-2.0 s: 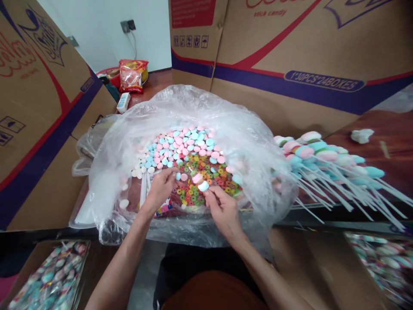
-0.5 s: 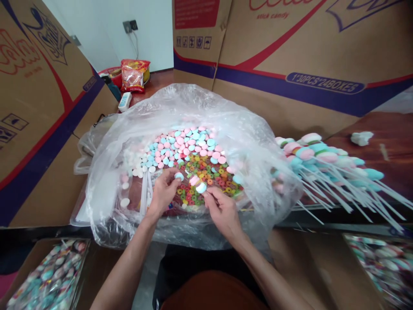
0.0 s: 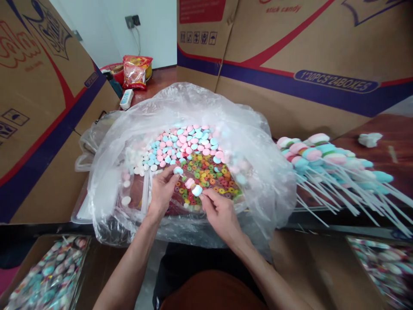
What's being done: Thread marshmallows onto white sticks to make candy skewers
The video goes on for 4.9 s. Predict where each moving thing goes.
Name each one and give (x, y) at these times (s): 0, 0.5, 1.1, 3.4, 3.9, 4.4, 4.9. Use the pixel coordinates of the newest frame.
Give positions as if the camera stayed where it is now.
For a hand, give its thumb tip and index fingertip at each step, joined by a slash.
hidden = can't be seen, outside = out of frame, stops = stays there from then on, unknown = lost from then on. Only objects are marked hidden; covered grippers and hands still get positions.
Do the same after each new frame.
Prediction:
dark brown cloth: hidden hidden hidden (293, 225) (287, 231) (282, 235) (275, 229)
left hand: (181, 174)/(180, 166) (180, 177)/(183, 169) (180, 178)/(183, 171) (320, 254)/(304, 249) (264, 217)/(258, 213) (271, 224)/(268, 227) (271, 210)/(276, 215)

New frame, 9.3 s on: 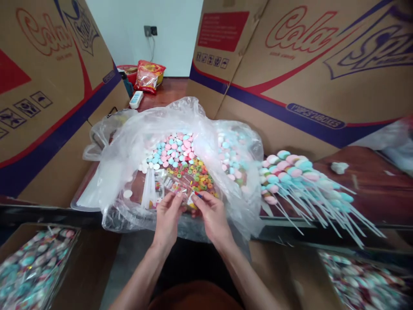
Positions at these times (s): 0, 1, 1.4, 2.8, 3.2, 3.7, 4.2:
blue and pink marshmallow skewer: hidden hidden hidden (224, 209) (214, 203) (204, 204) (197, 200)
clear printed candy wrapper: (179, 190) (217, 201) (232, 203) (190, 187) (195, 191) stops
left hand: (183, 193)/(183, 194) (209, 200)/(203, 200) (220, 195)/(212, 195) (183, 182)/(185, 184) (186, 185)/(186, 184) (200, 191)/(197, 189) (200, 194)/(197, 190)
right hand: (191, 194)/(191, 197) (229, 200)/(225, 212) (261, 200)/(243, 219) (263, 229)/(255, 228) (243, 224)/(235, 226) (226, 225)/(215, 227) (214, 222)/(206, 222)

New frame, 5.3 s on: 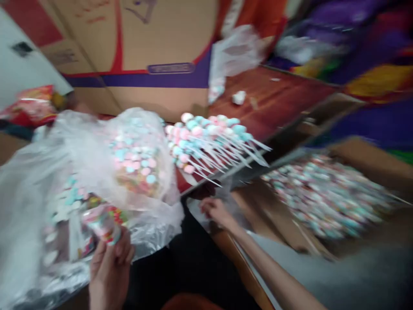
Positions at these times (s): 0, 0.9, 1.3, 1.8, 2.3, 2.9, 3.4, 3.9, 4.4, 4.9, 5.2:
blue and pink marshmallow skewer: (105, 227) hidden hidden (91, 228) (41, 274) (56, 256) (55, 245) (54, 244) (61, 234) (62, 232) (65, 229)
clear printed candy wrapper: (101, 223) hidden hidden (88, 225) (36, 272) (53, 250) (53, 242) (53, 240) (59, 232) (60, 230) (63, 226)
clear tub of gold twist ties: hidden hidden hidden hidden (105, 256) (91, 204) (102, 199) (104, 196) stops

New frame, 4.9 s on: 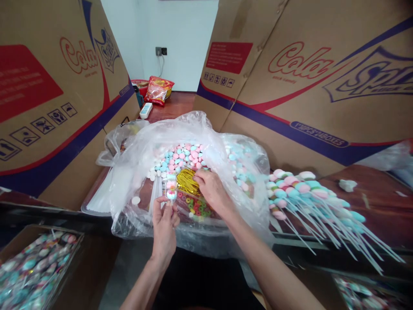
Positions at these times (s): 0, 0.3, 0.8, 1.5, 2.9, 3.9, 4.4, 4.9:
blue and pink marshmallow skewer: (172, 189) (175, 189) (184, 192) (190, 201) (301, 294) hidden hidden hidden
dark brown cloth: hidden hidden hidden hidden (363, 301) (292, 263) (277, 255) (284, 271)
clear printed candy wrapper: (172, 187) (175, 186) (185, 189) (191, 198) (304, 292) hidden hidden hidden
gold twist tie: hidden (172, 202) (178, 206) (186, 218) hidden hidden hidden hidden
left hand: (173, 201)/(169, 202) (176, 201)/(172, 203) (182, 206)/(179, 213) (185, 217)/(184, 216) (299, 295)/(281, 296) (276, 261)/(270, 260) (260, 254)/(259, 252) (301, 303)/(298, 291)
right hand: (196, 177)/(192, 181) (184, 203)/(180, 206) (183, 209)/(187, 215) (192, 217)/(193, 221) outside unknown

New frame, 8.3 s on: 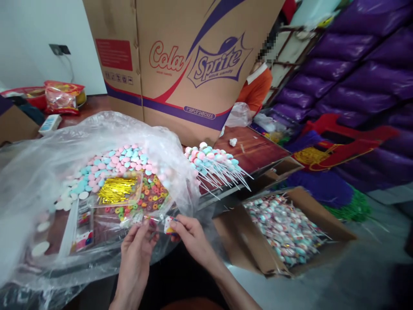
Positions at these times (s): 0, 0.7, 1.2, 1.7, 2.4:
clear printed candy wrapper: (150, 223) (140, 215) (124, 217) (121, 217) (119, 220)
pink and white marshmallow skewer: hidden hidden (212, 160) (162, 205) (159, 222)
left hand: (150, 222)/(146, 223) (136, 213)/(134, 216) (115, 211)/(120, 214) (116, 215)/(113, 220) (111, 217)/(116, 219)
right hand: (170, 219)/(173, 238) (193, 181)/(192, 189) (211, 162)/(212, 165) (183, 219)/(182, 225) (184, 230)/(180, 235)

